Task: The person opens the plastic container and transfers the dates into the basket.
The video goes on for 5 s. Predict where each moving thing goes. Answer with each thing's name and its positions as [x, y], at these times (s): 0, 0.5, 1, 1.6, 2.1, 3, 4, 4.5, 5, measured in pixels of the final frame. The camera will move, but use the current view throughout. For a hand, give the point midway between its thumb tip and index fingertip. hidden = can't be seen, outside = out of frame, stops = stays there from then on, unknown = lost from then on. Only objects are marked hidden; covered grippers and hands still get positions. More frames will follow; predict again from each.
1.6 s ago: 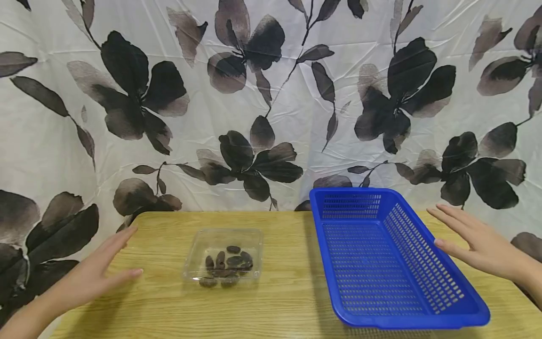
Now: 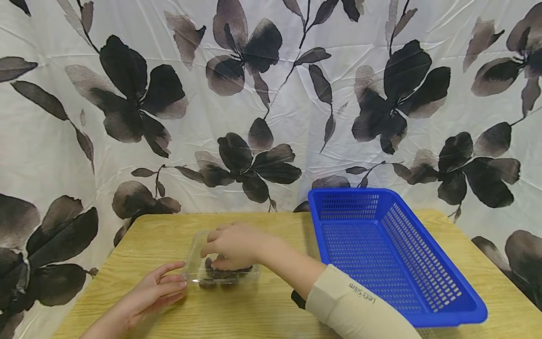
left hand: [181, 271] [180, 272] [181, 274] [183, 273] [183, 274] [181, 273] [185, 280] [198, 286] [230, 281]
right hand: [202, 260] [185, 272] [178, 278] [175, 278] [177, 277] [176, 272] [203, 267] [226, 265] [233, 267]

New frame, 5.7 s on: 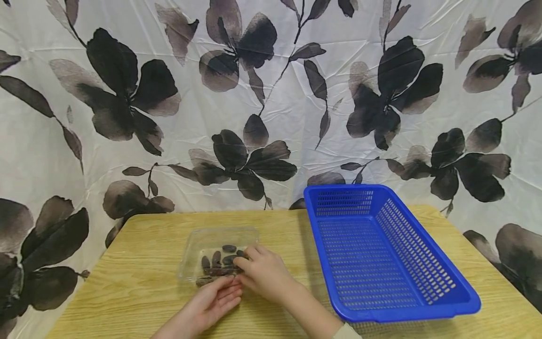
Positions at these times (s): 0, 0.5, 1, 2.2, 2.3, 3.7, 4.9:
left hand: [230, 277] [228, 276] [227, 276] [228, 275] [228, 275] [180, 264] [181, 265]
right hand: [228, 269] [230, 265] [231, 262] [227, 257] [228, 255] [244, 211] [230, 246]

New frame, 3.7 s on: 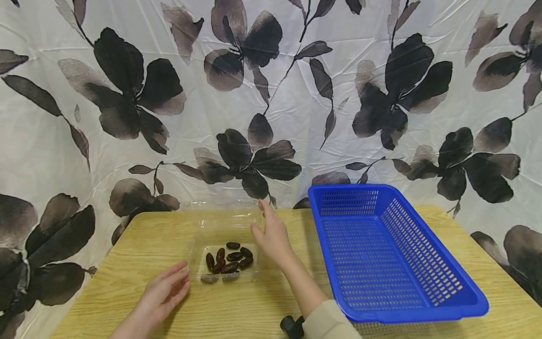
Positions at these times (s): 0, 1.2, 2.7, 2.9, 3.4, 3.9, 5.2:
dark brown date: [246, 252] hidden hidden [234, 246] [222, 239] [213, 222] [256, 200]
right hand: [249, 210] [234, 244] [229, 250] [226, 247] [212, 235] [205, 216] [248, 194]

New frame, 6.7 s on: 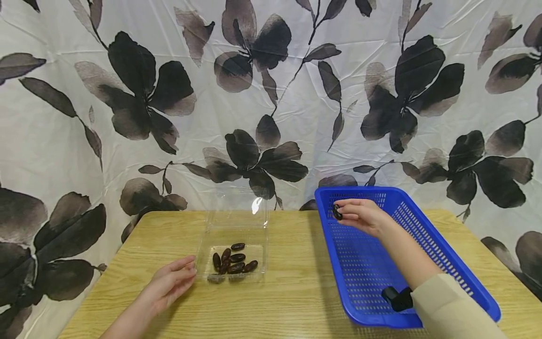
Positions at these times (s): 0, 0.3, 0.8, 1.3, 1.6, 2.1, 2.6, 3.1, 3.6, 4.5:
dark brown date: [337, 212] [343, 220] [349, 232] [349, 241] [338, 245] stops
right hand: [325, 207] [330, 214] [337, 229] [339, 239] [340, 234] [327, 213] [304, 198] [272, 203] [245, 224] [228, 250]

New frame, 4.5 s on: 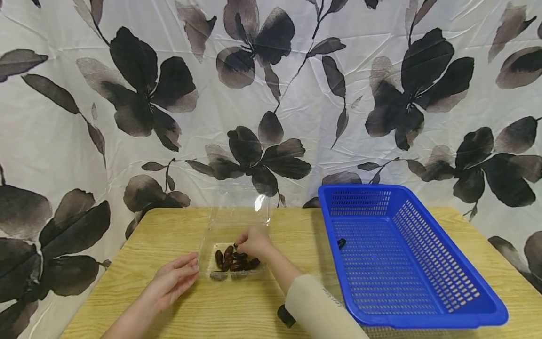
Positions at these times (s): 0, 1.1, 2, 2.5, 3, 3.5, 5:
dark brown date: [240, 255] [237, 254] [233, 240] [232, 234] [236, 227] [244, 228] [302, 214]
right hand: [231, 247] [228, 251] [223, 236] [221, 231] [226, 224] [233, 224] [289, 211]

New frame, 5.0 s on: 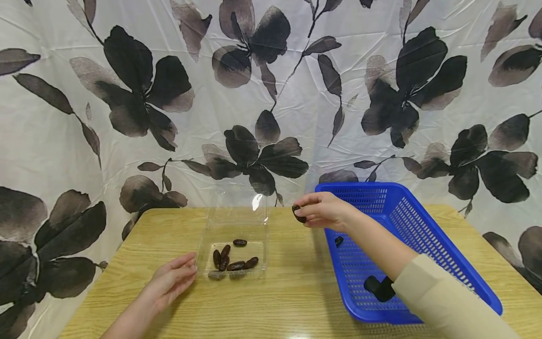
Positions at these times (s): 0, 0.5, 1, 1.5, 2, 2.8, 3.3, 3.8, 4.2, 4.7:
dark brown date: [299, 213] [318, 216] [339, 217] [349, 226] [353, 238] [346, 241] stops
right hand: [287, 210] [306, 214] [326, 213] [335, 222] [340, 235] [331, 216] [309, 192] [270, 198] [242, 222] [226, 249]

